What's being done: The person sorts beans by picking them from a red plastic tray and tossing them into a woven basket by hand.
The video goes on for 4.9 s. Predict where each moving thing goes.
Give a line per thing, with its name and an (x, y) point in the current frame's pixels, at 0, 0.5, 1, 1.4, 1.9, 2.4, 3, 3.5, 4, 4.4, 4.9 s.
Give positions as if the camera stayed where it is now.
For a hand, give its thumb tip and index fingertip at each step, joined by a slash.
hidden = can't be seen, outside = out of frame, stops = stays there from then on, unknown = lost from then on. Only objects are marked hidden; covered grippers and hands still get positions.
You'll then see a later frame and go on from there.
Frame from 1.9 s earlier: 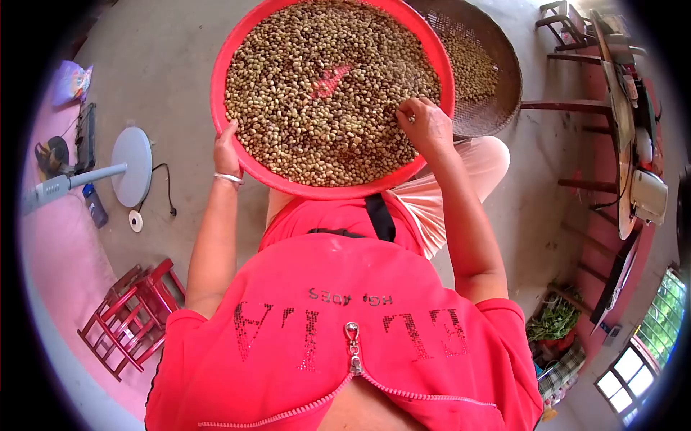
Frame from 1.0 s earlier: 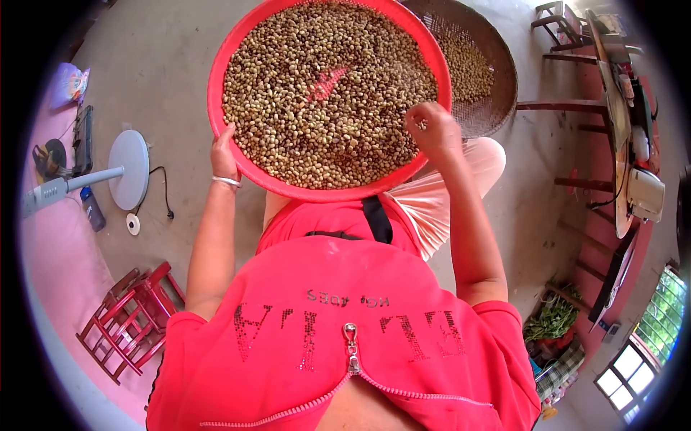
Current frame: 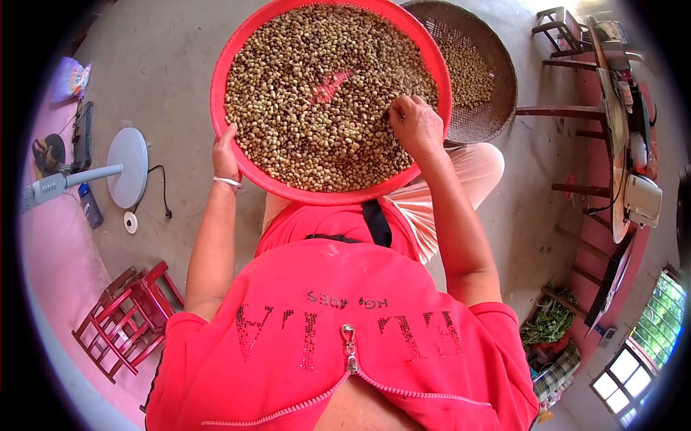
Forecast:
right hand: (393, 111)/(398, 109) (398, 110)/(401, 100) (448, 79)/(455, 73) (375, 106)/(383, 105) (405, 103)/(408, 94) (387, 112)/(390, 108) (386, 108)/(389, 104) (449, 78)/(453, 73) (393, 101)/(398, 97) (402, 98)/(405, 95) (397, 97)/(403, 94)

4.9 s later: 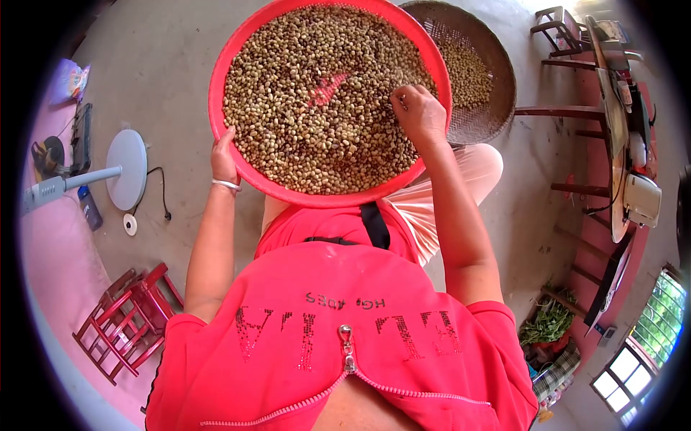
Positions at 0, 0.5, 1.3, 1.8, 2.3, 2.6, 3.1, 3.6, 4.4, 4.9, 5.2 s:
right hand: (395, 99)/(401, 95) (405, 106)/(409, 102) (400, 108)/(405, 106) (394, 116)/(401, 113) (446, 87)/(448, 82) (393, 108)/(397, 100) (441, 83)/(449, 77) (402, 93)/(406, 92) (453, 75)/(457, 72) (382, 105)/(386, 102) (401, 80)/(404, 71)

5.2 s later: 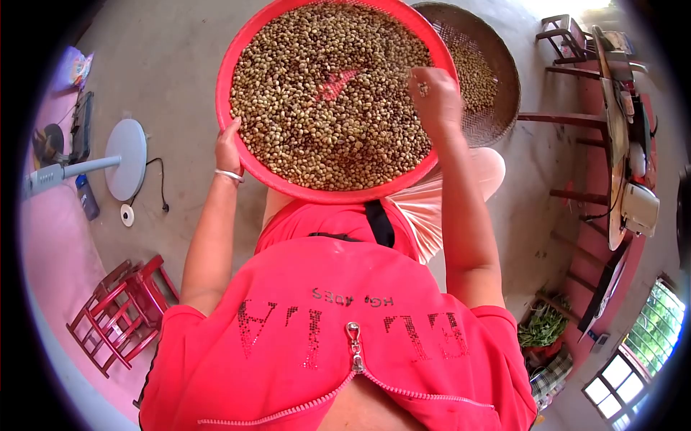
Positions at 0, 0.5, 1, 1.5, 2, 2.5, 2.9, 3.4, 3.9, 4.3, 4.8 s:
right hand: (410, 79)/(414, 71) (398, 67)/(400, 62) (379, 96)/(379, 91) (436, 69)/(437, 64) (378, 92)/(382, 88) (368, 109)/(371, 102) (443, 74)/(452, 71) (365, 121)/(370, 116) (392, 93)/(393, 93) (364, 111)/(368, 107) (368, 136)/(371, 127)

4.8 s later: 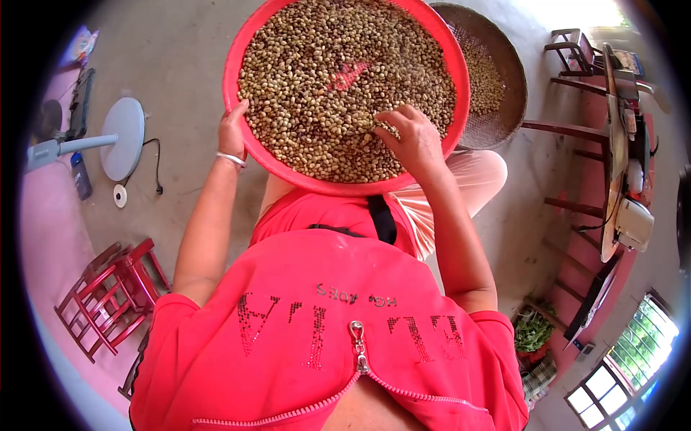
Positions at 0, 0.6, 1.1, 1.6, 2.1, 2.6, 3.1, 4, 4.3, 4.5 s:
right hand: (379, 129)/(382, 121) (411, 124)/(415, 119) (413, 121)/(417, 117) (388, 136)/(391, 130) (459, 112)/(463, 105) (394, 136)/(398, 133) (397, 137)/(403, 131) (396, 133)/(400, 129) (397, 132)/(401, 130) (470, 104)/(478, 98)

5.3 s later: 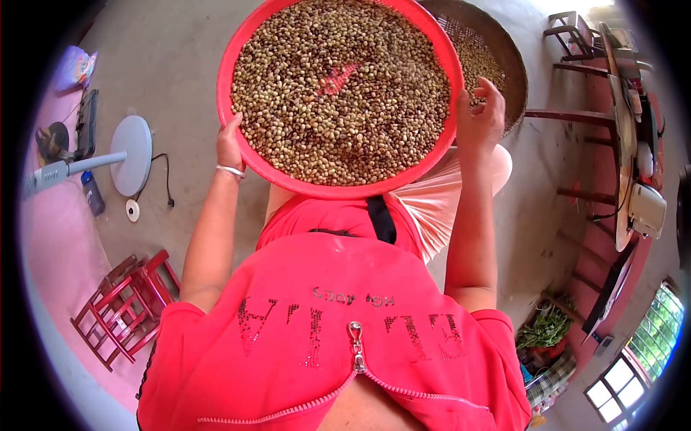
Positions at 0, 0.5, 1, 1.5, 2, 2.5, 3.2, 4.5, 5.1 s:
right hand: (458, 93)/(464, 86) (382, 124)/(387, 121) (404, 142)/(409, 136) (448, 120)/(453, 114) (460, 111)/(463, 106) (405, 154)/(406, 149) (382, 150)/(384, 143) (370, 140)/(375, 128) (457, 102)/(464, 95)

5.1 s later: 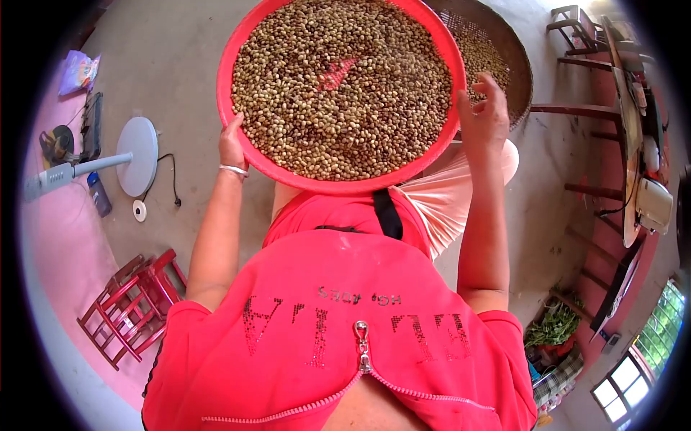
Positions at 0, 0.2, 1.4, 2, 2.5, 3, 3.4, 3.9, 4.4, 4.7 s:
right hand: (458, 95)/(464, 87) (392, 133)/(395, 123) (386, 128)/(390, 126) (361, 140)/(365, 131) (409, 102)/(412, 91) (373, 110)/(375, 107) (350, 132)/(354, 123) (428, 87)/(432, 80) (378, 126)/(382, 122) (381, 126)/(384, 123)

